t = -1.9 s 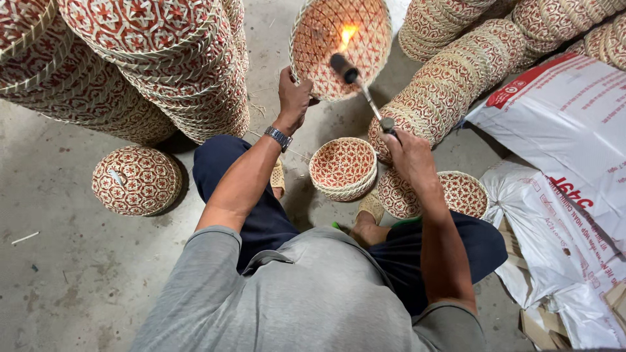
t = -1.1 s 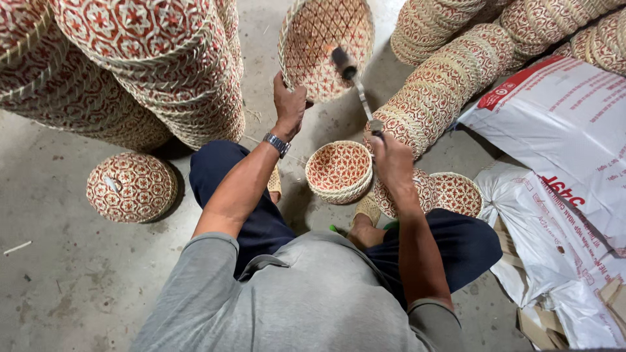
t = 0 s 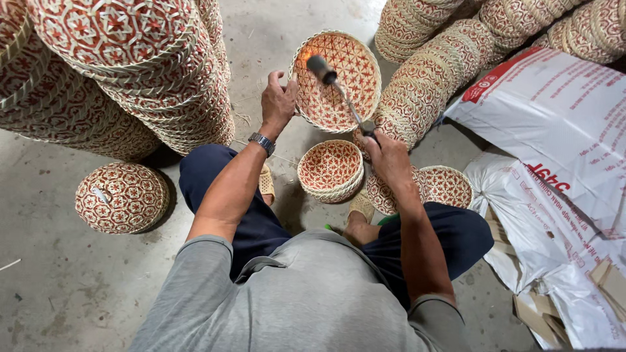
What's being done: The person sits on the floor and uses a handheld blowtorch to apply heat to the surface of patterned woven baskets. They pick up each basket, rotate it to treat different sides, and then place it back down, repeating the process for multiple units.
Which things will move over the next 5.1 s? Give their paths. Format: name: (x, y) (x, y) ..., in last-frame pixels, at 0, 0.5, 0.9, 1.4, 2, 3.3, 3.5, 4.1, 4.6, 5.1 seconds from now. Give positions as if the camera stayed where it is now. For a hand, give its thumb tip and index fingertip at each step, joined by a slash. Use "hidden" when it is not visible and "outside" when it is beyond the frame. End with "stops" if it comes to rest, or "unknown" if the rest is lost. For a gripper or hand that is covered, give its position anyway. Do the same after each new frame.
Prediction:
handheld gas blowtorch: (347, 102) (420, 101) (363, 114) (374, 107) (373, 120) (395, 105) (387, 112) (370, 124) (396, 109) (387, 98)
red-patterned woven dome basket: (335, 81) (337, 97) (343, 89) (334, 83) (286, 87) (290, 51) (283, 47) (278, 46) (286, 48) (292, 61)
left hand: (294, 77)/(282, 72) (316, 121)/(313, 93) (317, 130)/(311, 102) (320, 128)/(309, 103) (302, 75)/(284, 79) (228, 46)/(257, 41) (223, 46)/(252, 38) (220, 45)/(242, 41) (225, 33)/(243, 37) (249, 41)/(251, 63)
right hand: (368, 138)/(369, 144) (416, 140)/(410, 156) (377, 146)/(384, 152) (386, 136)/(386, 150) (395, 153)/(393, 167) (416, 145)/(410, 158) (410, 147)/(407, 165) (396, 156)/(390, 164) (423, 142)/(418, 163) (414, 128)/(415, 149)

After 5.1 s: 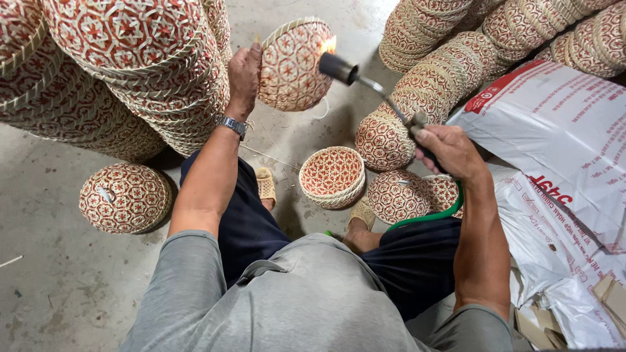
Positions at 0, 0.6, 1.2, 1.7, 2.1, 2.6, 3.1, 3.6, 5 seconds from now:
handheld gas blowtorch: (389, 102) (383, 107) (354, 118) (370, 111) (396, 98) (408, 91) (378, 93) (401, 100) (394, 94)
red-patterned woven dome basket: (295, 65) (292, 57) (284, 61) (285, 57) (286, 53) (297, 54) (298, 65) (292, 50) (80, 209)
left hand: (254, 45)/(256, 67) (256, 56)/(265, 62) (255, 63)/(264, 61) (249, 58)/(258, 53) (238, 53)/(249, 41) (250, 48)/(260, 47) (269, 57)/(278, 61) (242, 50)/(258, 40) (39, 270)/(33, 251)
right hand: (416, 131)/(417, 153) (406, 138)/(408, 157) (383, 142)/(384, 150) (397, 140)/(400, 158) (420, 130)/(421, 152) (430, 123)/(425, 139) (405, 120)/(408, 140) (427, 128)/(427, 145) (409, 127)/(409, 145)

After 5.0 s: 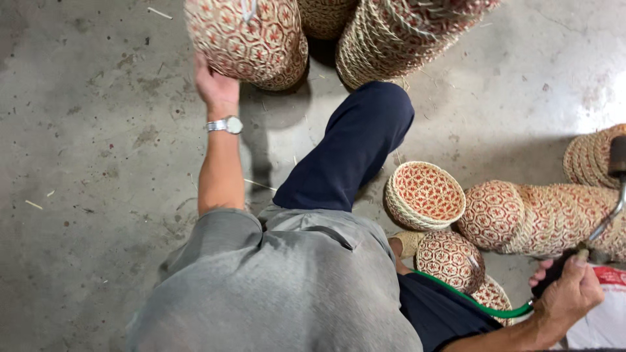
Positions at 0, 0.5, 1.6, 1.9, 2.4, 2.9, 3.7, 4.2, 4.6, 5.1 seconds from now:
handheld gas blowtorch: (604, 223) (612, 227) (592, 213) (587, 212) (625, 254) outside (549, 210) (527, 189) (563, 218) (591, 235)
red-patterned woven dome basket: (245, 34) (264, 42) (262, 47) (272, 47) stops
red-patterned woven dome basket: (425, 195) (425, 195) (425, 195) (425, 195) (425, 195) (421, 194) (450, 194) (443, 193) (480, 150) (514, 91)
left hand: (198, 57)/(205, 38) (227, 59)/(228, 50) (263, 39)/(253, 17) (255, 29)/(243, 20) (346, 32)/(330, 2) (413, 230)/(428, 217) (485, 231)/(467, 228) (465, 211)/(453, 210) (491, 167)/(502, 164) (539, 47)/(522, 70)
right hand: (580, 260)/(556, 271) (591, 258)/(571, 258) (564, 250)/(545, 257) (559, 244)/(541, 255) (602, 272)/(577, 274) (605, 282)/(582, 286) (503, 207)/(523, 227) (489, 213)/(500, 224) (533, 239)/(519, 246) (568, 272)/(548, 283)

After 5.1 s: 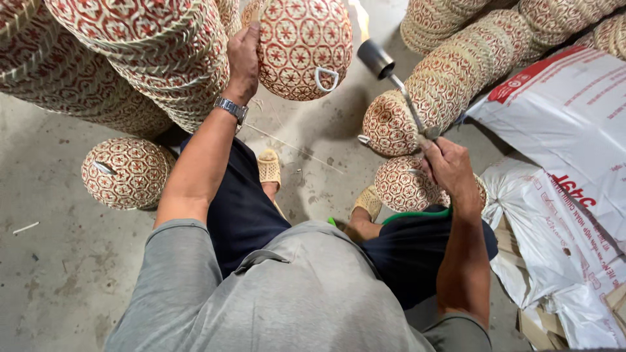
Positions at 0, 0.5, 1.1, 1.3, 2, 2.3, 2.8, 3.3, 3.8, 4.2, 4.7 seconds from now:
handheld gas blowtorch: (409, 103) (398, 102) (378, 115) (402, 106) (417, 83) (410, 98) (377, 87) (373, 100) (373, 105) (387, 108) (425, 91)
red-patterned woven dome basket: (303, 46) (298, 33) (296, 28) (294, 26) (317, 44) (312, 33) (317, 36) (294, 35) (298, 34) (302, 29) (314, 37)
left hand: (253, 22)/(266, 42) (233, 16)/(251, 20) (234, 22)/(253, 14) (225, 13)/(245, 5) (274, 25)/(287, 38) (270, 22)/(285, 29) (278, 33)/(293, 32) (252, 30)/(261, 20) (252, 30)/(260, 20) (247, 28)/(256, 15) (256, 18)/(265, 22)
right hand: (422, 140)/(423, 157) (420, 147)/(417, 150) (404, 151)/(405, 156) (423, 143)/(422, 162) (442, 118)/(444, 139) (436, 127)/(437, 136) (406, 120)/(393, 114) (393, 143)/(405, 138) (396, 146)/(393, 137) (407, 144)/(412, 148) (434, 133)/(433, 145)

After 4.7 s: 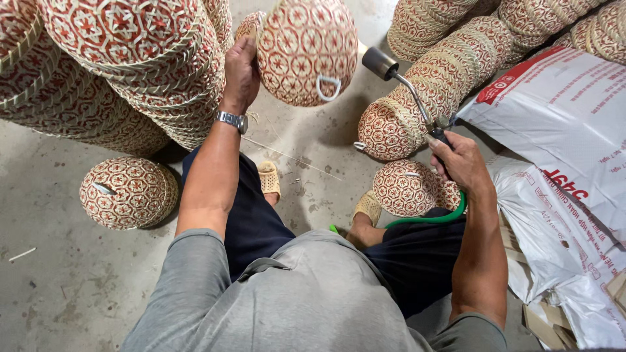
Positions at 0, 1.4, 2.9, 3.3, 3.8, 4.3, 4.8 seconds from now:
handheld gas blowtorch: (417, 100) (401, 93) (414, 60) (413, 76) (411, 81) (349, 97) (350, 103)
red-patterned woven dome basket: (307, 52) (308, 72) (348, 73) (352, 128) (348, 114) (337, 62) (320, 42)
left hand: (251, 38)/(260, 42) (290, 57)/(291, 66) (344, 140)/(341, 137) (345, 126)/(339, 92) (305, 105)/(310, 111) (298, 83)/(301, 79) (288, 81)/(276, 55)
right hand: (429, 139)/(429, 151) (420, 131)/(425, 143) (388, 104)/(394, 116) (395, 126)/(403, 133) (409, 122)/(408, 130) (365, 134)/(375, 132) (367, 139)/(379, 143)

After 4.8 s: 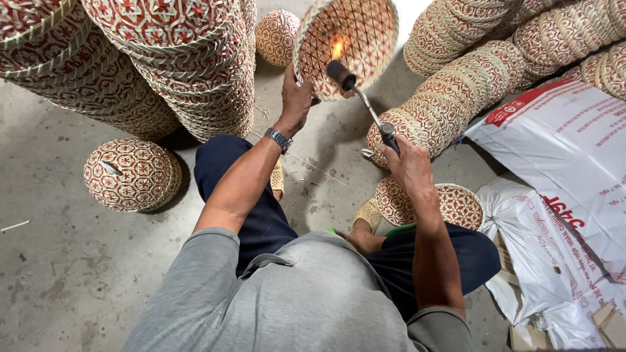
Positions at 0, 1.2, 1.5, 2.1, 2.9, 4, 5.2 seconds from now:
handheld gas blowtorch: (370, 108) (395, 101) (417, 109) (426, 105) (391, 96) (483, 101) (465, 118)
red-patterned woven dome basket: (346, 45) (330, 37) (331, 39) (343, 54) (361, 85) (367, 69) (153, 81)
left hand: (310, 79)/(301, 52) (303, 73)/(289, 55) (299, 59)/(292, 50) (303, 55)/(295, 52) (316, 66)/(315, 80) (319, 80)/(302, 61) (90, 163)/(62, 128)
right hand: (382, 145)/(393, 150) (394, 144)/(401, 148) (415, 150)/(420, 155) (423, 145)/(430, 155) (398, 138)/(407, 141) (456, 143)/(453, 155) (444, 151)/(444, 161)

